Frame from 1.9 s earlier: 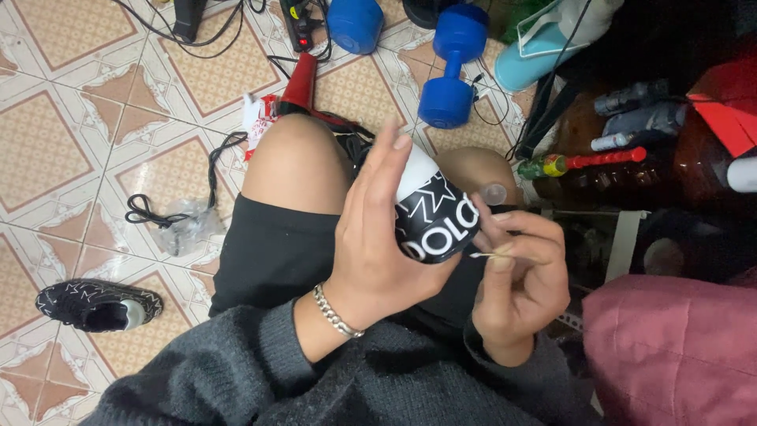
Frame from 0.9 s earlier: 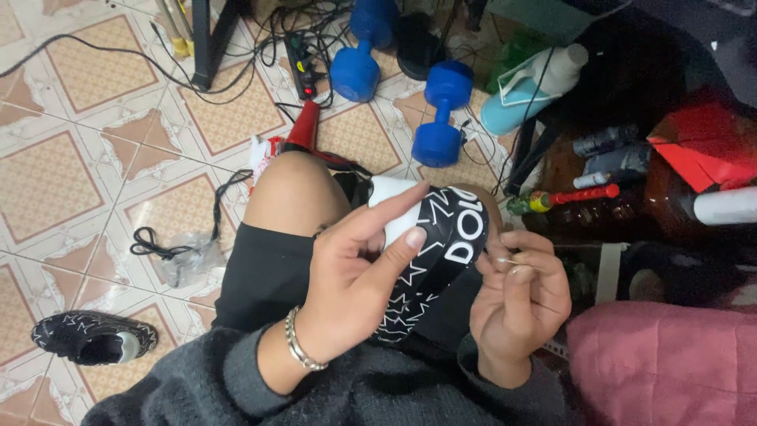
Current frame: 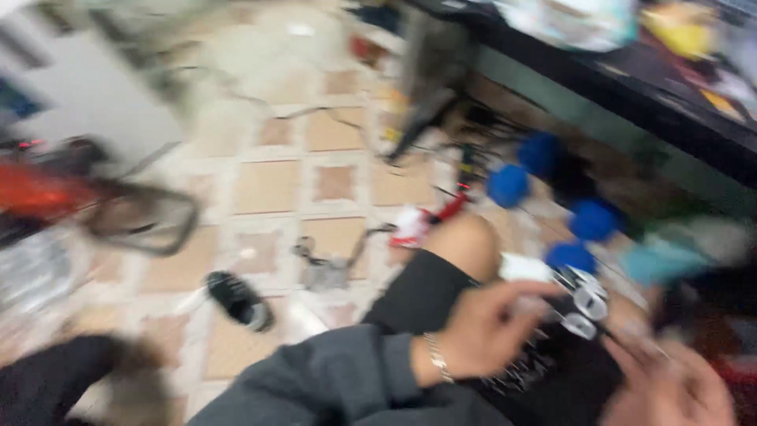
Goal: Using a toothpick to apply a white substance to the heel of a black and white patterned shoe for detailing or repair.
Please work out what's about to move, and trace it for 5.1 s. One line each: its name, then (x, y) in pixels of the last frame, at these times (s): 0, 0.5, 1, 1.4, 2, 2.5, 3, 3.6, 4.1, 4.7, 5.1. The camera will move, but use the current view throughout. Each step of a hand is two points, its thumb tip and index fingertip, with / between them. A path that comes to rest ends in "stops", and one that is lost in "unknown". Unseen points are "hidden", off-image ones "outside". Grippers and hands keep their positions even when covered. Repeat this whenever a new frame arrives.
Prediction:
black and white star-patterned shoe: (550, 325) outside outside outside outside outside outside outside outside outside outside
left hand: (538, 307)/(559, 294) outside/(575, 408) outside outside outside outside stops
right hand: (646, 289)/(644, 285) outside outside outside outside outside outside outside outside outside outside

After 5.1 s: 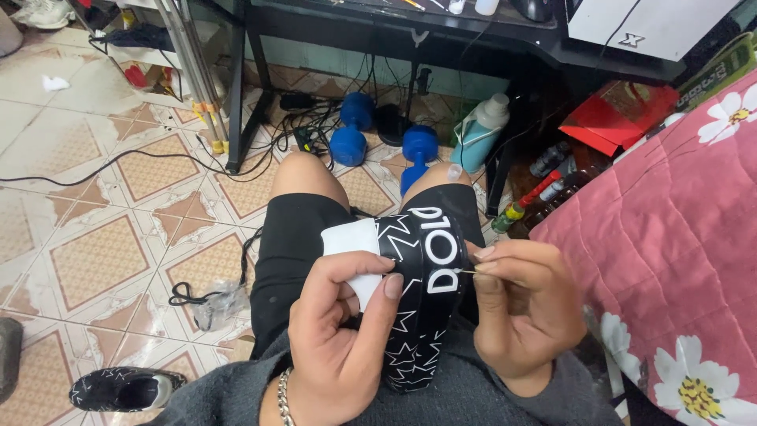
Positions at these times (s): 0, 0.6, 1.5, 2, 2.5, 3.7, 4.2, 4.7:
black and white star-patterned shoe: (415, 285) (414, 285) (417, 287) (424, 286) (429, 288) (350, 248) (331, 282) (338, 252)
toothpick: (471, 272) (467, 280) (469, 277) (475, 272) (472, 272) (475, 232) (453, 250) (431, 238)
left hand: (388, 283)/(386, 271) (386, 280)/(382, 271) (390, 285)/(386, 271) (396, 286)/(395, 273) (404, 287)/(402, 274) (322, 261)/(283, 248) (299, 303)/(278, 276) (368, 334)/(362, 302)
right hand: (485, 262)/(484, 267) (478, 276)/(484, 276) (481, 275)/(484, 277) (498, 262)/(496, 266) (497, 261)/(490, 270) (485, 240)/(476, 240) (464, 257)/(451, 268) (404, 294)/(403, 314)

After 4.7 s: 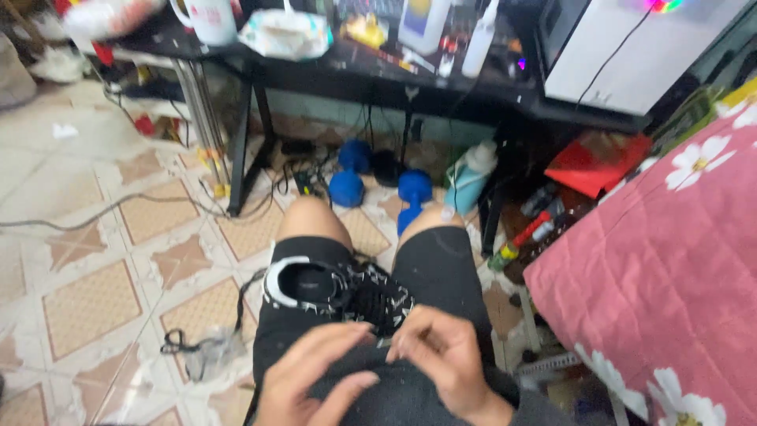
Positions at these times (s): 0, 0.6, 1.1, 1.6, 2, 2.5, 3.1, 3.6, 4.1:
toothpick: (428, 276) (399, 260) (406, 251) (423, 265) hidden hidden hidden hidden hidden
small white cotton wad: (409, 56) (409, 56) (409, 56) (409, 56) (404, 45) (396, 30) (410, 162) (397, 55) (387, 27)
left hand: (370, 373)/(364, 340) (391, 255)/(400, 248) (366, 184)/(376, 177) (363, 136)/(376, 122) (415, 64)/(399, 68) (392, 35)/(394, 45) (408, 163)/(406, 173) (383, 69)/(393, 65) (442, 148)/(449, 155)
right hand: (404, 332)/(404, 353) (411, 256)/(405, 271) (412, 247)/(407, 258) (418, 265)/(404, 260) (388, 258)/(384, 264) (400, 247)/(391, 249) (413, 188)/(414, 185) (426, 205)/(420, 204) (445, 197)/(442, 198)

